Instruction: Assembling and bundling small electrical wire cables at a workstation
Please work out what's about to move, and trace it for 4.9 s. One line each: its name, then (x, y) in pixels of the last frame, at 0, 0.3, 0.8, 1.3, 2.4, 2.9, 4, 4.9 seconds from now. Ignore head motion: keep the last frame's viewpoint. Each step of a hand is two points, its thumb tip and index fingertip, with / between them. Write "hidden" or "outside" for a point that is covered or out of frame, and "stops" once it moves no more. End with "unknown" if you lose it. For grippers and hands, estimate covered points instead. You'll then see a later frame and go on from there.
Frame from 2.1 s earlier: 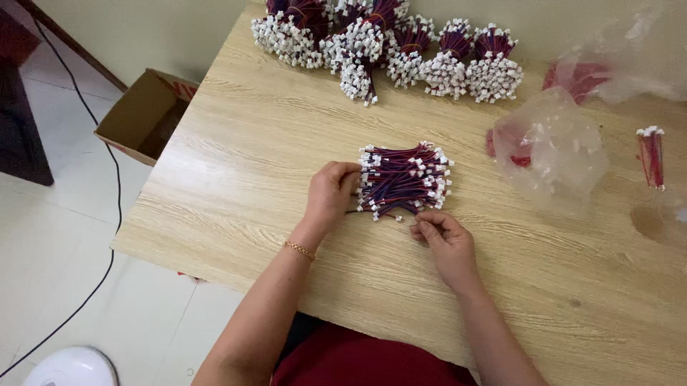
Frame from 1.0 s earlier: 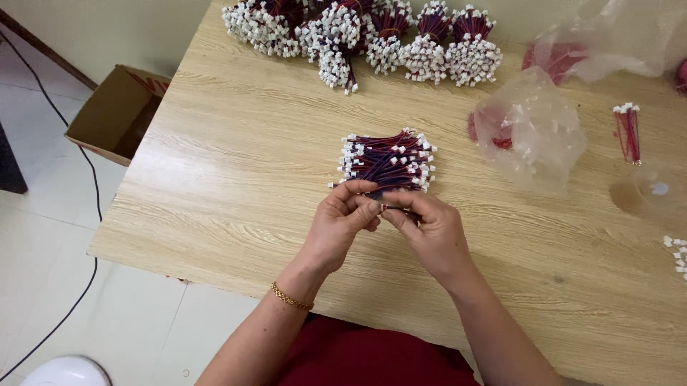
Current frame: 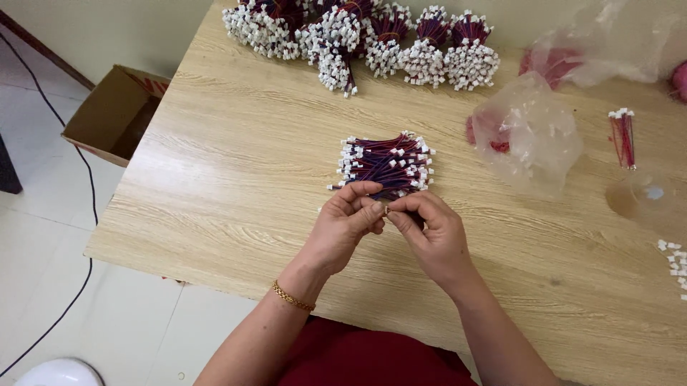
red and blue wire with white connectors: (411, 216) (413, 217) (413, 221) (413, 219) (392, 248) (389, 244) (402, 234) (413, 226)
clear plastic bag of red pieces: (526, 132) (526, 132) (526, 132) (526, 132) (526, 132) (526, 132) (520, 141) (510, 137)
left hand: (381, 204)/(378, 188) (383, 206)/(379, 188) (384, 211)/(381, 192) (380, 208)/(380, 190) (360, 234)/(365, 229) (355, 234)/(357, 226) (373, 230)/(368, 208) (476, 127)/(480, 117)
right hand: (391, 212)/(391, 207) (391, 213)/(391, 208) (387, 220)/(389, 213) (393, 221)/(390, 209) (530, 212)/(523, 215) outside (515, 165)/(522, 149) (572, 133)/(573, 135)

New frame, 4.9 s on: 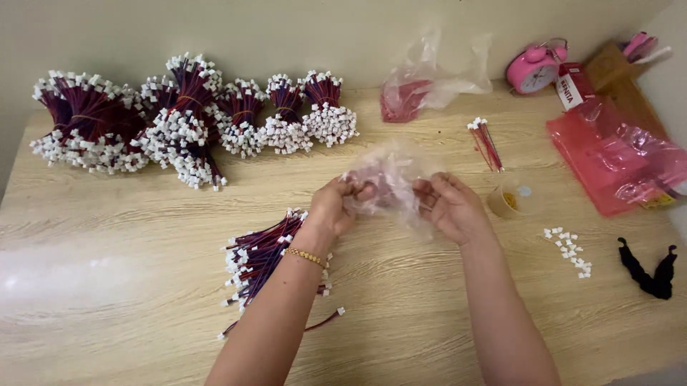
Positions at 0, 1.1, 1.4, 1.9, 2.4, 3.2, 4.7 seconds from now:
red and blue wire with white connectors: (317, 325) (317, 325) (317, 325) (317, 325) (317, 325) (317, 325) (307, 342)
clear plastic bag of red pieces: (386, 188) (406, 168) (427, 153) (437, 149) (433, 143) (435, 154) (435, 154)
handful of small red pieces: hidden hidden hidden hidden (414, 151) (419, 230) (401, 257)
left hand: (350, 191)/(351, 180) (356, 157)/(355, 163) (382, 145)/(384, 152) (376, 151)/(374, 156) (385, 138)/(397, 152) (315, 207)/(292, 167) (271, 368)/(273, 363)
right hand: (433, 177)/(435, 178) (474, 153)/(470, 155) (494, 126)/(498, 128) (393, 146)/(386, 143) (417, 126)/(412, 131) (428, 211)/(418, 209) (401, 292)/(402, 286)

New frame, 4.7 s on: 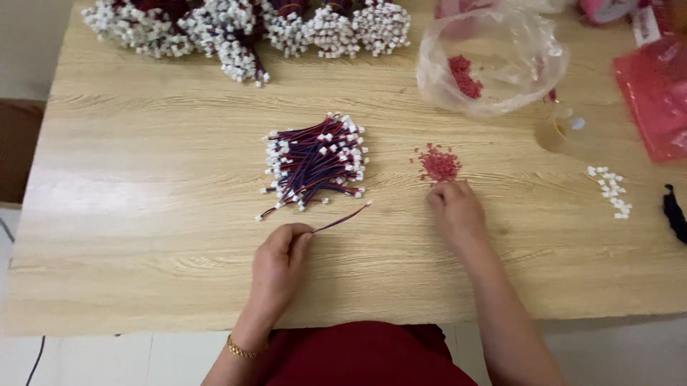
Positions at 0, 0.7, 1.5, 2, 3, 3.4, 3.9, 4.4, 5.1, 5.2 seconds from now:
red and blue wire with white connectors: (341, 220) (352, 204) (351, 234) stops
red and blue wire with white connectors: hidden hidden hidden hidden hidden hidden (293, 190) (291, 190) (346, 194) (349, 199)
left hand: (309, 234)/(310, 232) (315, 223)/(321, 216) (318, 235)/(312, 216) (318, 245)/(311, 223) (279, 219)/(267, 202) (291, 199)/(285, 195) (282, 202)/(276, 194) (263, 192)/(261, 180) (299, 217)/(282, 188) (305, 218)/(291, 191)
right hand: (432, 197)/(434, 192) (340, 233)/(338, 224) (322, 244)/(321, 234) (329, 255)/(323, 246) (442, 201)/(444, 191) (430, 187)/(436, 183) (439, 182)/(441, 185) (380, 209)/(380, 195) (304, 218)/(301, 211) (306, 223)/(302, 217)

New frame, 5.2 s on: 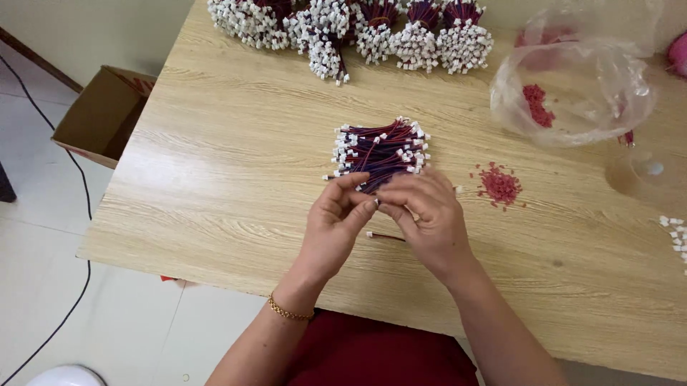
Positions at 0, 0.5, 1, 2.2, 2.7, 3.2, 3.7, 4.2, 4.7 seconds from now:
red and blue wire with white connectors: (416, 195) (409, 215) (408, 221) (399, 251) stops
red and blue wire with white connectors: hidden hidden hidden hidden hidden (375, 177) (395, 182) (397, 192) (420, 200)
left hand: (373, 204)/(364, 177) (375, 209)/(372, 184) (374, 212)/(371, 187) (359, 203)/(349, 192) (351, 202)/(347, 195) (341, 190)/(342, 184) (361, 192)/(362, 187) (367, 195)/(371, 188) (375, 203)/(376, 194)
right hand: (379, 204)/(378, 197) (377, 212)/(377, 203) (379, 220)/(377, 210) (428, 217)/(419, 207) (484, 203)/(487, 194) (473, 175)/(477, 178) (462, 188)/(465, 188) (404, 209)/(405, 202) (396, 215)/(392, 207)

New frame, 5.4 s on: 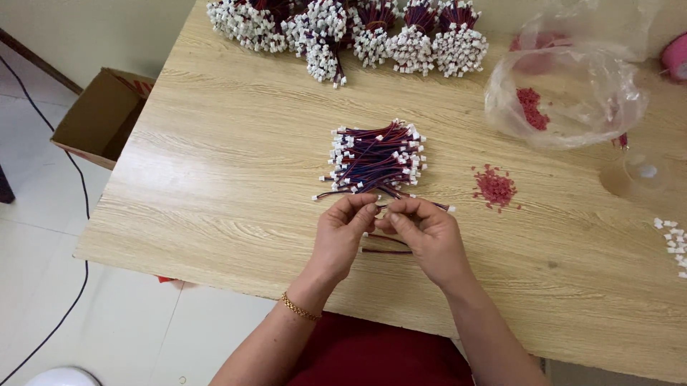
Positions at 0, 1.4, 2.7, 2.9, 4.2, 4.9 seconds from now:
red and blue wire with white connectors: (415, 203) (408, 225) (394, 236) stops
red and blue wire with white connectors: hidden hidden hidden (361, 168) (412, 197) (408, 218)
left hand: (371, 205)/(372, 198) (377, 216)/(374, 196) (340, 186)/(338, 178) (336, 178)/(334, 173) (367, 202)/(369, 194) (374, 210)/(370, 192)
right hand: (389, 218)/(387, 207) (378, 223)/(378, 214) (481, 200)/(484, 192) (478, 189)/(483, 184) (384, 212)/(383, 203) (375, 215)/(377, 209)

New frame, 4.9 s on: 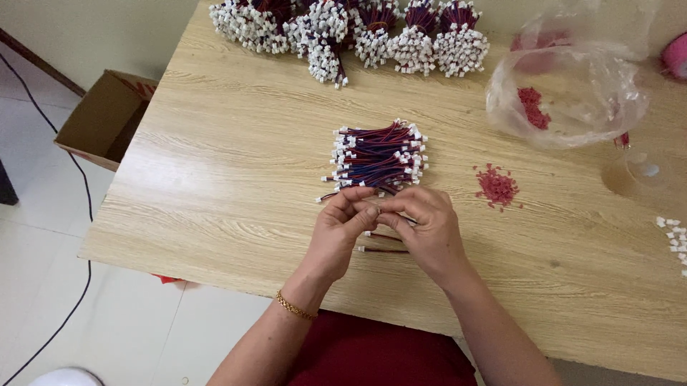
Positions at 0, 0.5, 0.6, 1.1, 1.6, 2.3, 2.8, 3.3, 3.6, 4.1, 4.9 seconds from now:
red and blue wire with white connectors: (409, 218) (410, 219) (409, 219) (409, 223) (408, 220) (399, 233) (399, 233) (399, 233) (399, 233) (399, 233) hidden
red and blue wire with white connectors: hidden hidden hidden hidden hidden (387, 186) (385, 191) (394, 199) (401, 204) (410, 217) (405, 222)
left hand: (375, 210)/(371, 191) (378, 211)/(376, 193) (376, 210)/(374, 192) (379, 219)/(377, 203) (357, 207)/(352, 197) (359, 198)/(356, 192) (362, 208)/(358, 201) (366, 203)/(367, 195) (367, 202)/(368, 195) (376, 211)/(371, 192) (373, 215)/(369, 196)
right hand: (376, 214)/(378, 208) (377, 214)/(380, 206) (375, 215)/(378, 208) (385, 225)/(381, 216) (398, 221)/(392, 218) (478, 204)/(483, 199) (478, 199)/(483, 201) (429, 204)/(433, 194) (391, 210)/(390, 199) (383, 212)/(381, 207) (383, 221)/(380, 211)

